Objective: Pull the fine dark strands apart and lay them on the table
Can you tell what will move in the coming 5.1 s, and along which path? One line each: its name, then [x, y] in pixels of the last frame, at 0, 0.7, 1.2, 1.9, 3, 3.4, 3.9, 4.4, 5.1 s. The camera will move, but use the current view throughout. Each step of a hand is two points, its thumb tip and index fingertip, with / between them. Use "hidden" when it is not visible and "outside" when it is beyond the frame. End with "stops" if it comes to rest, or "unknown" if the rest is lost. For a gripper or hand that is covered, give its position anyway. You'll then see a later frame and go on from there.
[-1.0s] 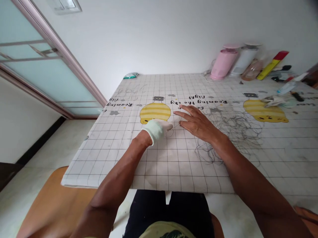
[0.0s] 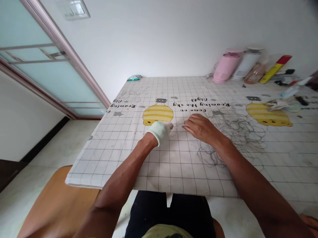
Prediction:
fine dark strand: [178, 126] [178, 125] [180, 123] [183, 118] [182, 121] [184, 117] [145, 97] [148, 89] [157, 89]
left hand: [168, 129]/[168, 132] [170, 128]/[170, 131] [170, 127]/[170, 132] [171, 124]/[172, 128] [174, 122]/[177, 122] [168, 124]/[171, 123] [169, 128]/[172, 129] [169, 131]/[171, 133] [167, 130]/[171, 129]
right hand: [185, 126]/[186, 130] [182, 127]/[184, 129] [189, 124]/[182, 122] [193, 119]/[186, 115] [186, 123]/[189, 129] [189, 116]/[191, 121] [153, 98]/[155, 101] [152, 95]/[157, 95] [170, 92]/[174, 95]

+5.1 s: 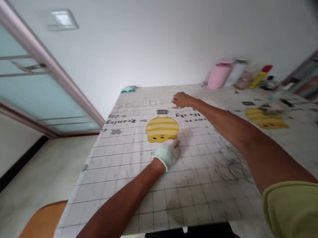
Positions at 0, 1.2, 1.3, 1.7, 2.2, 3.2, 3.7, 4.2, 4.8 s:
fine dark strand: hidden hidden [226, 113] [229, 123] [227, 115] [204, 129] [194, 137] [194, 137] [194, 141]
left hand: [176, 145]/[179, 143] [175, 141]/[177, 141] [174, 141]/[176, 140] [175, 141]/[176, 140] [197, 131]/[197, 128] [192, 126]/[192, 129] [189, 132]/[189, 132] [189, 135]/[190, 135] [191, 138]/[191, 137]
right hand: [172, 103]/[175, 106] [224, 113]/[220, 114] [230, 111]/[228, 111] [231, 116]/[235, 117] [236, 112]/[232, 112] [221, 121]/[212, 125] [199, 135]/[196, 137] [199, 136]/[195, 138] [195, 141]/[194, 148]

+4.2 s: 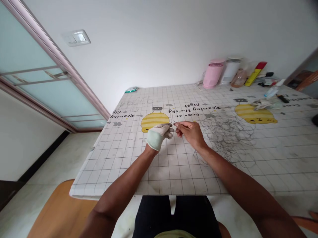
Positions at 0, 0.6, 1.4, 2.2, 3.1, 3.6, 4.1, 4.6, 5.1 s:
fine dark strand: [173, 126] [174, 130] [175, 128] [181, 135] [179, 144] [178, 139] [175, 133] [173, 135] [177, 136]
left hand: [169, 124]/[172, 125] [171, 127]/[173, 127] [171, 129]/[172, 131] [180, 140]/[180, 142] [183, 154]/[178, 155] [181, 148]/[182, 149] [174, 131]/[174, 132] [174, 130]/[175, 135] [175, 137]/[176, 140]
right hand: [175, 124]/[174, 127] [174, 129]/[174, 135] [178, 126]/[176, 120] [186, 124]/[181, 130] [179, 140]/[181, 148] [176, 130]/[178, 141] [175, 135]/[181, 143] [177, 137]/[178, 143] [184, 127]/[180, 121]

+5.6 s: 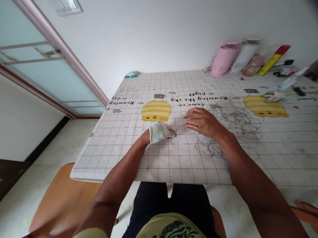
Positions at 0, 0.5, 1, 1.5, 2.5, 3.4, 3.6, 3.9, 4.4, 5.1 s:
fine dark strand: [181, 128] [178, 129] [178, 129] [174, 124] [177, 122] [146, 96] [139, 96] [139, 97] [139, 94] hidden
left hand: [176, 135]/[176, 137] [175, 135]/[175, 137] [174, 129]/[174, 132] [173, 118]/[173, 121] [171, 116]/[173, 118] [161, 121]/[162, 127] [163, 122]/[163, 128] [164, 123]/[165, 128] [161, 122]/[162, 128] [159, 119]/[159, 125]
right hand: [185, 126]/[186, 126] [183, 127]/[177, 126] [186, 123]/[181, 117] [175, 123]/[180, 131] [178, 122]/[183, 130] [150, 95]/[152, 96] [143, 94]/[145, 96] [141, 96]/[144, 97] [153, 89]/[157, 92] [204, 111]/[199, 112]

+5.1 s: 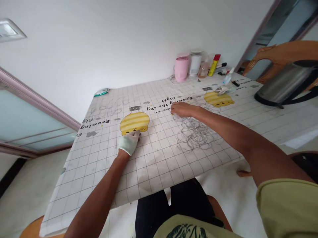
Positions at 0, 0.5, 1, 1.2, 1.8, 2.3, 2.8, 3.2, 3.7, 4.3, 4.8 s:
fine dark strand: hidden hidden [182, 108] [187, 101] [162, 104] [154, 118] [155, 123] [158, 124] [156, 126] [163, 133] [163, 134]
left hand: [139, 131]/[141, 137] [140, 129]/[141, 135] [154, 121]/[156, 126] [155, 122]/[157, 126] [165, 116]/[165, 113] [149, 119]/[152, 118] [154, 122]/[157, 123] [155, 123]/[158, 123] [156, 124]/[155, 130] [164, 138]/[165, 140] [165, 141]/[165, 143]
right hand: [177, 113]/[174, 115] [185, 110]/[187, 109] [181, 107]/[183, 106] [187, 96]/[189, 97] [162, 97]/[164, 103] [158, 115]/[158, 119] [157, 120]/[158, 128] [157, 123]/[160, 132] [156, 125]/[157, 130] [164, 120]/[163, 128] [162, 124]/[162, 134]

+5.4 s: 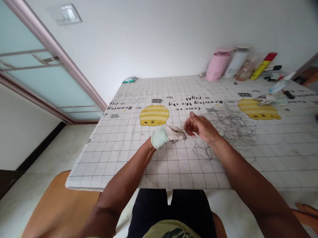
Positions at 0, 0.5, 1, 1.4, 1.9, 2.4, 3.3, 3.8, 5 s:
fine dark strand: [185, 134] [175, 126] [174, 126] [178, 121] [182, 123] [178, 122] [177, 124] [181, 115] [151, 101]
left hand: [184, 136]/[185, 138] [176, 119]/[177, 118] [175, 122]/[177, 127] [174, 121]/[176, 125] [176, 128]/[177, 134] [172, 120]/[175, 122] [171, 119]/[174, 121] unknown
right hand: [190, 115]/[185, 131] [177, 128]/[184, 138] [178, 130]/[180, 136] [191, 117]/[187, 109] [189, 122]/[187, 126] [183, 121]/[182, 122] [180, 124]/[178, 128] [181, 114]/[181, 116] [152, 99]/[154, 101]

